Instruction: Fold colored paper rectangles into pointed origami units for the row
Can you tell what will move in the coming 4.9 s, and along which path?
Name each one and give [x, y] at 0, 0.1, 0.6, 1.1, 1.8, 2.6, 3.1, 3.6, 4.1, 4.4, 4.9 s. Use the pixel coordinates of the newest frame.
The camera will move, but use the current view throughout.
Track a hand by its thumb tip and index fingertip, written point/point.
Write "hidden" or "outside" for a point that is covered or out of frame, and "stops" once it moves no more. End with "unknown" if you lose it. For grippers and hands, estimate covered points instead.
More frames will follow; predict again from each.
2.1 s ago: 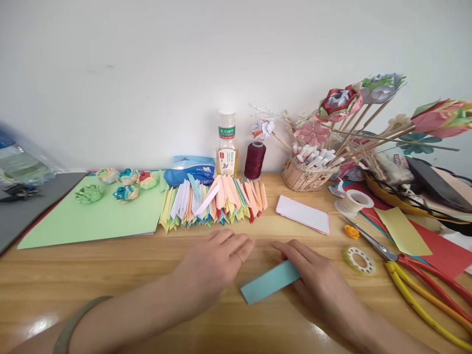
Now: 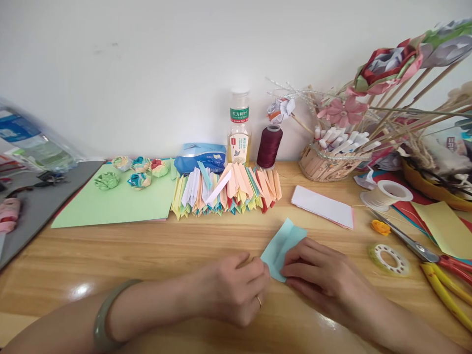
light blue paper rectangle: [283, 250] [284, 250] [282, 247] [284, 246] [284, 247] [299, 296] [299, 299] [298, 300] [297, 301] [298, 302] [301, 301]
right hand: [290, 273]/[283, 282] [289, 272]/[284, 282] [287, 265]/[288, 276] [288, 264]/[288, 275] [290, 264]/[283, 268] [289, 257]/[283, 257] [288, 261]/[280, 263] [296, 271]/[280, 267] [297, 274]/[284, 281] [300, 273]/[289, 281] [304, 267]/[286, 273]

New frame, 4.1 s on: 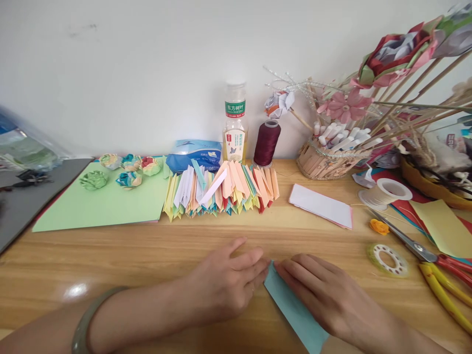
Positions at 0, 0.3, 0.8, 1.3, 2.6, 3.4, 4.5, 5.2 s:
light blue paper rectangle: [295, 308] [296, 308] [300, 307] [283, 266] [280, 250] [279, 250] [305, 296] [289, 290]
left hand: [260, 280]/[270, 269] [262, 279]/[271, 270] [261, 278]/[269, 272] [260, 272]/[272, 265] [271, 287]/[275, 278] [274, 283]/[270, 280] [267, 284]/[276, 276] [262, 271]/[272, 263]
right hand: [296, 280]/[282, 285] [298, 278]/[287, 285] [303, 270]/[283, 277] [302, 277]/[297, 293] [287, 264]/[292, 276] [288, 262]/[288, 269] [290, 260]/[288, 261] [292, 260]/[282, 261]

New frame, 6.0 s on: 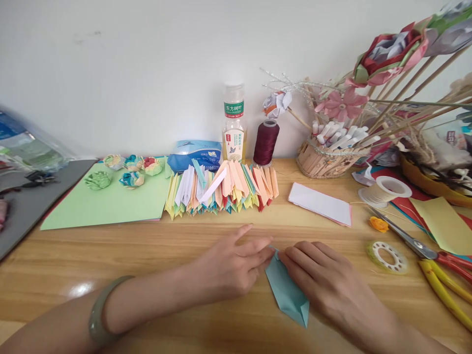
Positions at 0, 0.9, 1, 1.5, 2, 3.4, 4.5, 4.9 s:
light blue paper rectangle: [287, 289] [287, 288] [286, 289] [288, 288] [288, 287] [265, 244] stops
left hand: [264, 267]/[272, 259] [264, 264]/[274, 258] [264, 264]/[274, 258] [262, 264]/[274, 257] [259, 264]/[272, 260] [252, 249]/[253, 255] [249, 247]/[248, 252] [246, 249]/[245, 252]
right hand: [296, 265]/[284, 268] [292, 267]/[286, 275] [291, 268]/[285, 274] [295, 261]/[282, 264] [318, 263]/[308, 282] [289, 253]/[284, 257] [284, 242]/[287, 250] [286, 242]/[288, 247]

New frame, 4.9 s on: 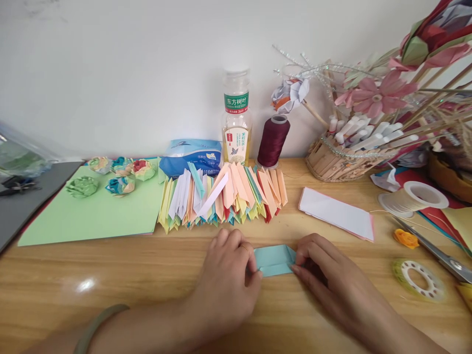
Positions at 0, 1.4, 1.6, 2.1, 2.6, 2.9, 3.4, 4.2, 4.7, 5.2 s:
light blue paper rectangle: [273, 261] [272, 274] [273, 284] [265, 279] [266, 280] [268, 281] [269, 270] [269, 263] stops
left hand: [251, 269]/[251, 274] [251, 266]/[254, 252] [267, 278]/[267, 256] [256, 261]/[255, 265] [242, 268]/[252, 275] [253, 292]/[246, 287] [255, 277]/[253, 282] [255, 270]/[253, 275] [253, 265]/[251, 274] [252, 263]/[250, 271]
right hand: [298, 261]/[300, 268] [302, 342]/[272, 334] [308, 321]/[277, 318] [300, 285]/[283, 274] [307, 288]/[290, 280] [299, 290]/[282, 274] [295, 280]/[284, 266] [293, 266]/[291, 271] [289, 265]/[292, 278] [288, 262]/[292, 277]

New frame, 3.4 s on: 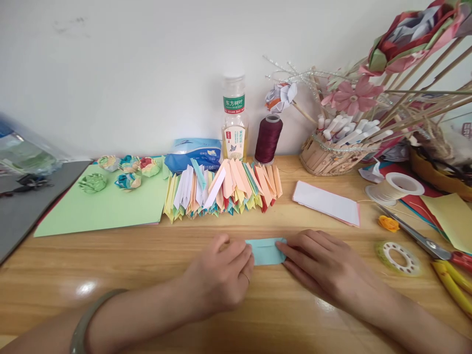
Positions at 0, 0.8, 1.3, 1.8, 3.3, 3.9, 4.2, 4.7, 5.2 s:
light blue paper rectangle: [265, 252] [266, 246] [266, 247] [266, 247] [268, 245] [268, 243] [268, 244] stops
left hand: [253, 257]/[251, 262] [252, 251]/[251, 256] [252, 248]/[250, 256] [251, 247]/[249, 254] [256, 275]/[267, 261] [256, 276]/[266, 259] stops
right hand: [288, 259]/[279, 249] [287, 248]/[285, 253] [283, 246]/[286, 258] [282, 244]/[286, 257] [285, 284]/[265, 247] [285, 283]/[266, 246] [288, 281]/[271, 241] [290, 280]/[280, 235] [285, 300]/[272, 245]

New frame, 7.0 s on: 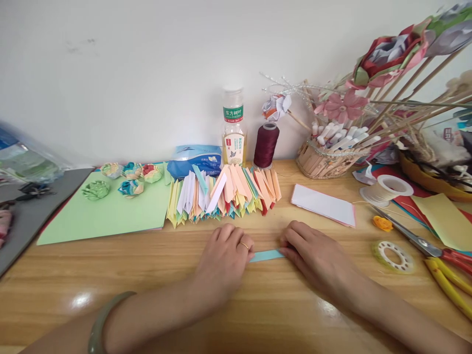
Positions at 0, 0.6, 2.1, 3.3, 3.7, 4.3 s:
light blue paper rectangle: [266, 256] [271, 256] [276, 261] [205, 176] [219, 189] hidden
white paper rectangle: [323, 206] [323, 206] [323, 206] [321, 202] [318, 205] [304, 248]
left hand: [250, 248]/[248, 253] [251, 251]/[251, 252] [252, 262]/[265, 267] [192, 180]/[200, 167] [214, 195]/[219, 185] [241, 244]/[236, 191]
right hand: [283, 244]/[286, 253] [287, 251]/[287, 253] [303, 267]/[291, 272] [339, 224]/[320, 214] [328, 213]/[326, 216] [332, 271]/[310, 266]

